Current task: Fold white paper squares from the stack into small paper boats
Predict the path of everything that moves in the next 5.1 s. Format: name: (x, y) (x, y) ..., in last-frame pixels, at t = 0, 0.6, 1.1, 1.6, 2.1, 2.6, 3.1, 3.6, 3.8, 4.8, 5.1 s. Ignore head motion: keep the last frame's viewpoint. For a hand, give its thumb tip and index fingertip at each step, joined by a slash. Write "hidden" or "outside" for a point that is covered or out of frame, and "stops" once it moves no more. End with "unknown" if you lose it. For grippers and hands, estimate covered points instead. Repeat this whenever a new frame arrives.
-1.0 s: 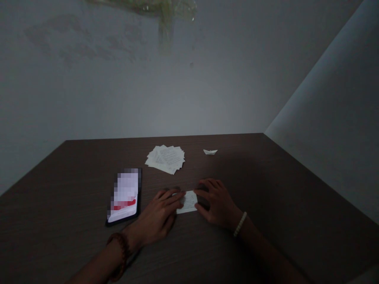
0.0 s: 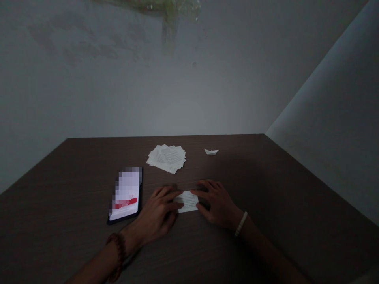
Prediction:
left hand: (173, 212)/(186, 208) (175, 212)/(184, 208) (176, 209)/(182, 194) (177, 210)/(180, 195) (173, 202)/(175, 198) (177, 208)/(175, 199) (178, 209)/(174, 198) (177, 209)/(175, 197) (178, 209)/(176, 196) stops
right hand: (199, 206)/(191, 192) (188, 207)/(187, 195) (189, 207)/(181, 192) (188, 206)/(181, 193) (189, 207)/(182, 192) (190, 207)/(180, 193) (190, 205)/(177, 193) (202, 200)/(193, 190) (201, 199)/(194, 191) (198, 202)/(195, 195) (194, 220)/(190, 207)

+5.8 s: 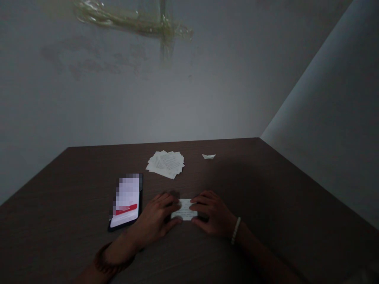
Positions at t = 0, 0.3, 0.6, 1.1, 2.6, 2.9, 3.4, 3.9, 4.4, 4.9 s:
left hand: (180, 219)/(182, 210) (180, 220)/(182, 209) (180, 219)/(183, 212) (182, 224)/(183, 209) (181, 221)/(184, 213) (179, 215)/(183, 210) (179, 215)/(186, 204) (183, 236)/(187, 216) (180, 227)/(185, 220) (179, 218)/(184, 207)
right hand: (193, 221)/(190, 211) (192, 220)/(189, 211) (193, 220)/(190, 211) (194, 215)/(190, 209) (195, 213)/(190, 207) (196, 213)/(191, 200) (196, 212)/(191, 203) (196, 212)/(191, 205) (197, 224)/(192, 221) (194, 218)/(194, 219)

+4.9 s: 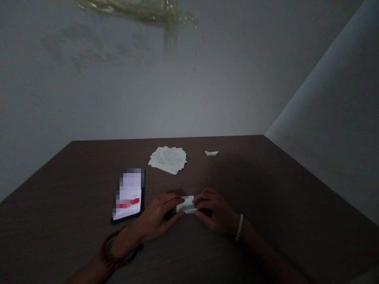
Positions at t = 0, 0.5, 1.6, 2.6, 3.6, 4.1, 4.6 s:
white paper square with printed text: (187, 205) (185, 205) (186, 211) (189, 215) (188, 213) (191, 213) (191, 214)
left hand: (181, 213)/(186, 203) (180, 207)/(184, 198) (183, 215)/(186, 212) (183, 216)/(185, 208) (186, 203)/(184, 208) (188, 206)/(187, 211) (187, 206)/(188, 211)
right hand: (196, 214)/(196, 215) (197, 207)/(192, 199) (193, 205)/(194, 204) (193, 209)/(195, 206) (193, 203)/(192, 203) stops

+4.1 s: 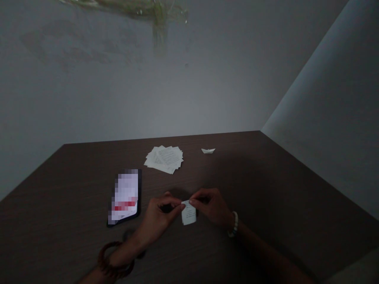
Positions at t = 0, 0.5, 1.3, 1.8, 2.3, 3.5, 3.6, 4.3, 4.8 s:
left hand: (185, 205)/(184, 210) (184, 205)/(185, 210) (183, 205)/(184, 210) (182, 204)/(184, 209) (182, 204)/(183, 210) (181, 213)/(179, 214) (181, 213)/(179, 213) (180, 214)/(177, 214) (181, 217)/(183, 220)
right hand: (189, 202)/(190, 204) (190, 202)/(189, 204) (189, 204)/(189, 205) (190, 204)/(190, 205) (191, 204)/(191, 206) (188, 210)/(185, 208) (189, 209)/(187, 208) (190, 207)/(191, 208) (191, 206)/(185, 200)

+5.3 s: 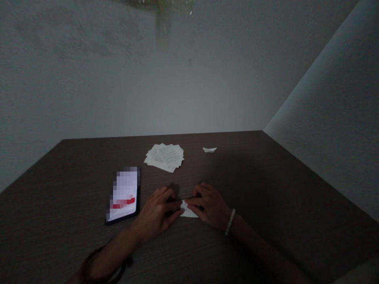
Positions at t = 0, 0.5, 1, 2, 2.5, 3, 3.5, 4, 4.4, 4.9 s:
left hand: (181, 210)/(182, 209) (181, 211)/(182, 206) (180, 213)/(179, 208) (181, 210)/(181, 207) (182, 202)/(181, 205) (179, 211)/(181, 205) (180, 215)/(184, 205) (181, 214)/(184, 206) (178, 216)/(182, 206) (179, 212)/(183, 205)
right hand: (188, 207)/(185, 204) (188, 207)/(184, 203) (189, 206)/(187, 204) (200, 206)/(200, 208) (194, 203)/(200, 206) (195, 203)/(200, 205) (194, 213)/(195, 205) (194, 219)/(193, 211) (194, 210)/(195, 212) (194, 210)/(193, 213)

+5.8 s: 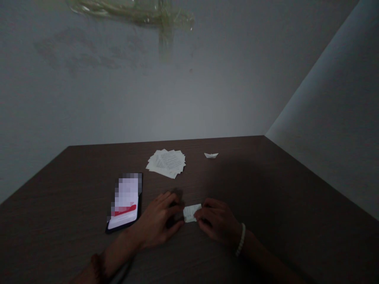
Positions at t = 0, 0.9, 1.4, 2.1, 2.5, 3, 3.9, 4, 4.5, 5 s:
left hand: (180, 222)/(185, 213) (183, 218)/(185, 225) (181, 216)/(178, 212) (181, 214)/(184, 200) (181, 215)/(188, 212) (178, 219)/(182, 222) (181, 231)/(192, 230) (181, 231)/(191, 231) (179, 225)/(185, 228) (189, 214)/(186, 220)
right hand: (201, 218)/(197, 221) (195, 224)/(194, 222) (198, 211)/(196, 212) (197, 211)/(193, 203) (198, 216)/(196, 208) (204, 211)/(197, 215) (199, 222)/(193, 209) (199, 222)/(193, 207) (198, 223)/(194, 208) (196, 224)/(194, 209)

